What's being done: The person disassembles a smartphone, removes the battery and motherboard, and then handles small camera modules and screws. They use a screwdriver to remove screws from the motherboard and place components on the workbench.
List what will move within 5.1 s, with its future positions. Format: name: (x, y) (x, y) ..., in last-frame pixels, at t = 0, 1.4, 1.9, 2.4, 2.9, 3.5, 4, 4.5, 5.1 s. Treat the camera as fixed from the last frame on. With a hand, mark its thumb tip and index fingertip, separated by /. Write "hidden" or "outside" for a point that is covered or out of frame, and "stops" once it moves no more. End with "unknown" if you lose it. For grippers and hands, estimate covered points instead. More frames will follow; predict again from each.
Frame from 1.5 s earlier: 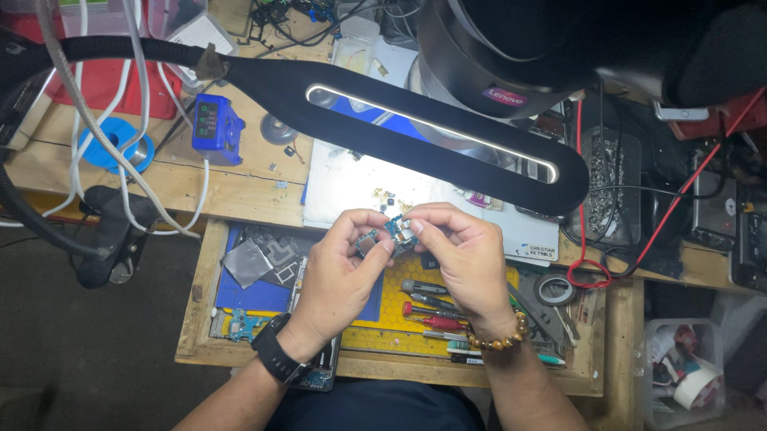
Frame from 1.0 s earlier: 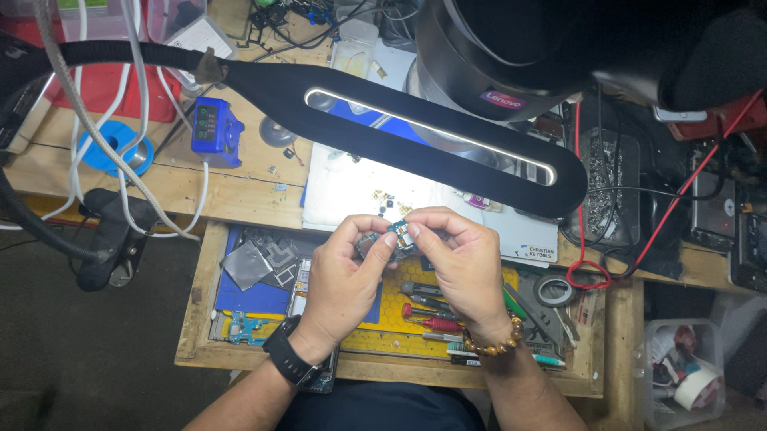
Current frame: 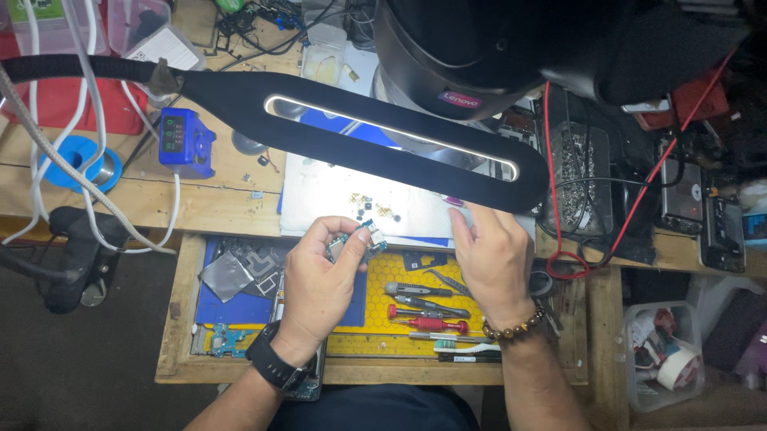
blue phone motherboard: (356, 243) (353, 246) (353, 275) (351, 279) (349, 282) (345, 282) (343, 283) (358, 272) (351, 289)
purple glue tube: (455, 202) (447, 235) stops
left hand: (368, 232)/(362, 230) (366, 239)/(363, 236) (365, 272)/(361, 267) (363, 282)/(361, 269) (364, 280)/(359, 273) (358, 278)/(354, 275) (358, 279)/(355, 276) (341, 311)/(343, 254) (326, 281)/(355, 274)
right hand: (453, 214)/(462, 195) (450, 242)/(458, 224) (378, 270)/(374, 261) (379, 275)/(375, 268) (377, 278)/(376, 269) (373, 291)/(373, 280) (372, 303)/(370, 295) (373, 299)/(379, 291) (358, 306)/(369, 291)

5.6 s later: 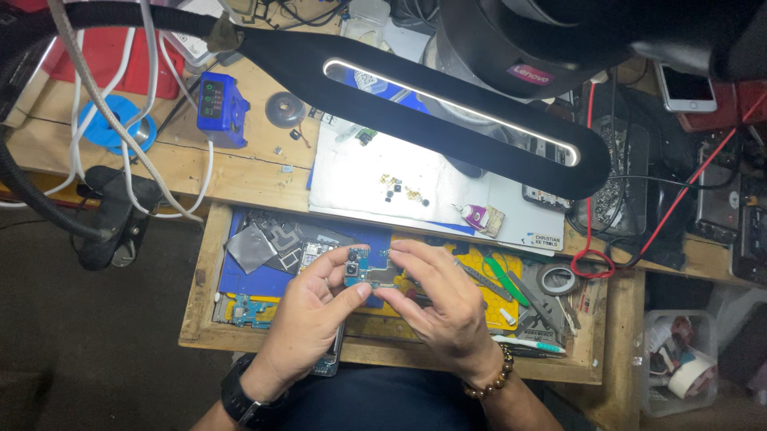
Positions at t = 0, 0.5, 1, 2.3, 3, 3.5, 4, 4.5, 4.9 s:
blue phone motherboard: (370, 267) (355, 257) (350, 247) (356, 245) stops
left hand: (366, 286)/(370, 252) (347, 275)/(344, 237) (344, 269)/(339, 230) (347, 266)/(344, 227) (351, 265)/(348, 228) (351, 264)/(348, 226) (349, 263)/(348, 227) (348, 264)/(339, 218) (353, 265)/(346, 217)
right hand: (379, 291)/(395, 255) (407, 203)/(405, 188) (395, 203)/(386, 190) (407, 201)/(404, 191) (402, 210)/(399, 197) (407, 209)/(404, 198) (419, 206)/(415, 193) (424, 202)/(418, 189) (431, 213)/(435, 200)

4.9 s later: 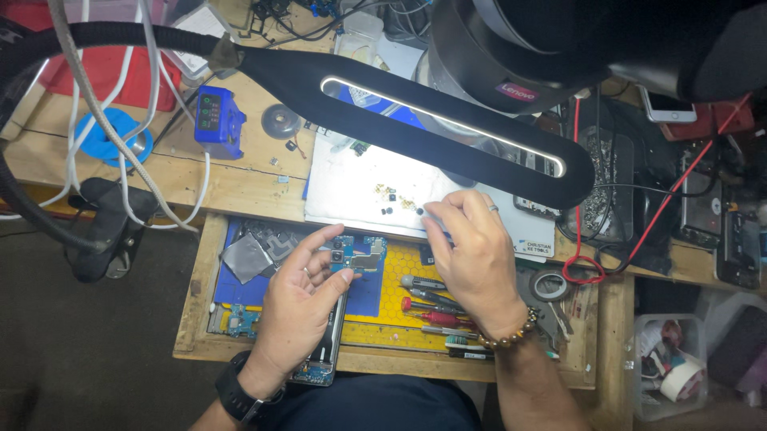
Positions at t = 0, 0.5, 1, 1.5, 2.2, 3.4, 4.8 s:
blue phone motherboard: (357, 254) (359, 254) (354, 258) (353, 260) (349, 259) (368, 265) (376, 267)
tiny black camera module: (419, 211) (417, 215) (361, 259) (357, 257) (353, 256) hidden hidden
left hand: (350, 275)/(342, 226) (353, 272)/(346, 225) (357, 277)/(354, 230) (357, 274)/(361, 229) (355, 271)/(359, 232) (355, 271)/(347, 233) (363, 281)/(360, 247)
right hand: (426, 222)/(430, 209) (418, 221)/(425, 214) (378, 273)/(366, 257) (374, 276)/(363, 258) (371, 277)/(358, 259) (368, 278)/(367, 250) (375, 274)/(372, 262)

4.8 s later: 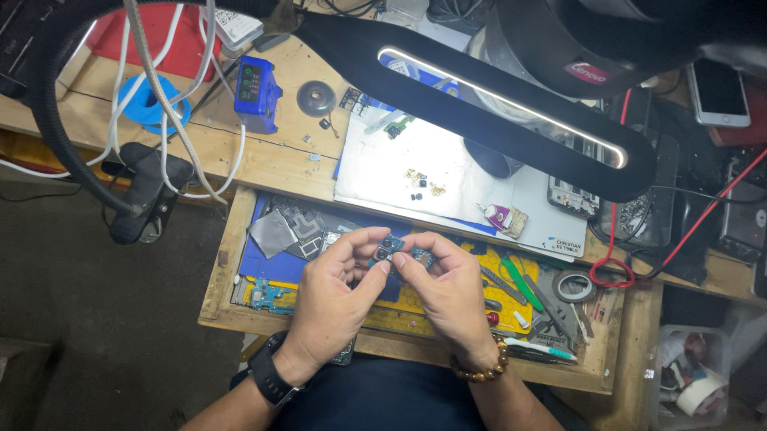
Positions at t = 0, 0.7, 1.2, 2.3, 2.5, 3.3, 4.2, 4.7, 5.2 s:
blue phone motherboard: (401, 253) (401, 255) (400, 257) (400, 256) (401, 255) (384, 246) (394, 235) (382, 231) (380, 232)
left hand: (388, 265)/(387, 231) (387, 270)/(382, 229) (383, 273)/(375, 230) (378, 276)/(376, 239) (380, 275)/(378, 240) (378, 268)/(375, 233) (379, 253)/(375, 221) (368, 247)/(366, 219) (367, 248)/(367, 219)
right hand: (399, 259)/(397, 247) (396, 263)/(397, 246) (394, 264)/(396, 254) (389, 267)/(390, 254) (390, 265)/(391, 254) (389, 255)/(396, 241) (434, 210)/(444, 203) (426, 190)/(434, 185) (421, 182)/(428, 181)

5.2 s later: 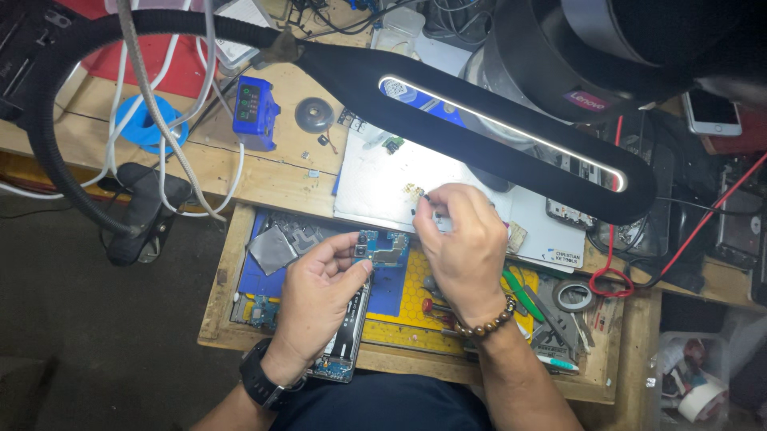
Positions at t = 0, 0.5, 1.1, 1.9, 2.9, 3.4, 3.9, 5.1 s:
blue phone motherboard: (381, 249) (384, 255) (384, 259) (384, 263) (388, 270) (389, 271) (386, 275) (377, 277)
small square black camera module: (427, 198) (399, 237) (392, 248) (390, 255) hidden hidden hidden hidden
left hand: (368, 266)/(368, 236) (379, 269)/(383, 241) (383, 278)/(386, 249) (384, 282)/(385, 251) (388, 287)/(390, 260) (387, 288)/(388, 257) (390, 287)/(396, 264) (393, 281)/(390, 273)
right hand: (422, 201)/(429, 199) (406, 247)/(407, 238) (400, 258)/(402, 249) (397, 263)/(398, 252) (406, 264)/(405, 249) (408, 262)/(405, 248) (406, 268)/(403, 258) (404, 277)/(405, 273)

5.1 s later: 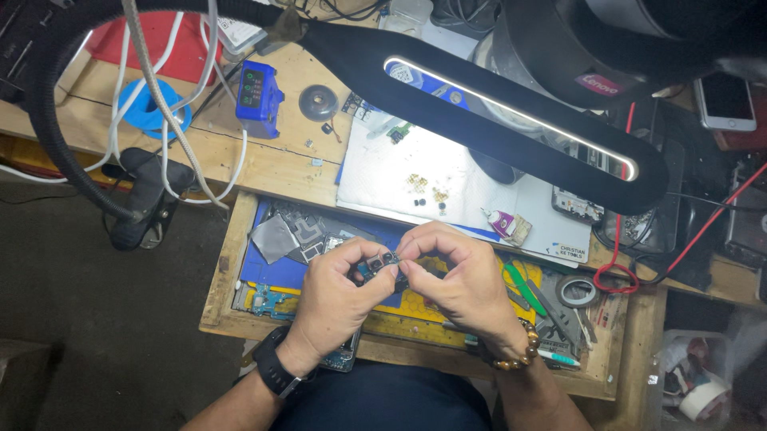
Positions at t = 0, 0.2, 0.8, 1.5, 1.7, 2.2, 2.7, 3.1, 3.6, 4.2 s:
blue phone motherboard: (379, 266) (378, 268) (388, 260) (390, 257) (375, 249) (379, 248) (371, 252) (372, 252) (374, 251) (378, 253)
small black camera module with connector: (419, 202) (419, 202) (419, 202) (419, 202) (419, 202) (417, 207) (378, 245) (379, 247) (385, 247) hidden
left hand: (395, 271)/(392, 263) (395, 270)/(391, 264) (387, 259)/(389, 250) (375, 280)/(372, 228) (365, 272)/(362, 223) (369, 267)/(367, 219) (372, 271)/(376, 224) (375, 274)/(378, 224) (375, 264)/(379, 227) (380, 267)/(382, 229)
right hand: (405, 267)/(407, 263) (404, 269)/(406, 265) (402, 281)/(408, 252) (412, 263)/(413, 235) (436, 227)/(439, 216) (419, 215)/(421, 205) (396, 261)/(387, 245) (393, 264)/(386, 247) (388, 262)/(393, 246) (390, 270)/(389, 249)

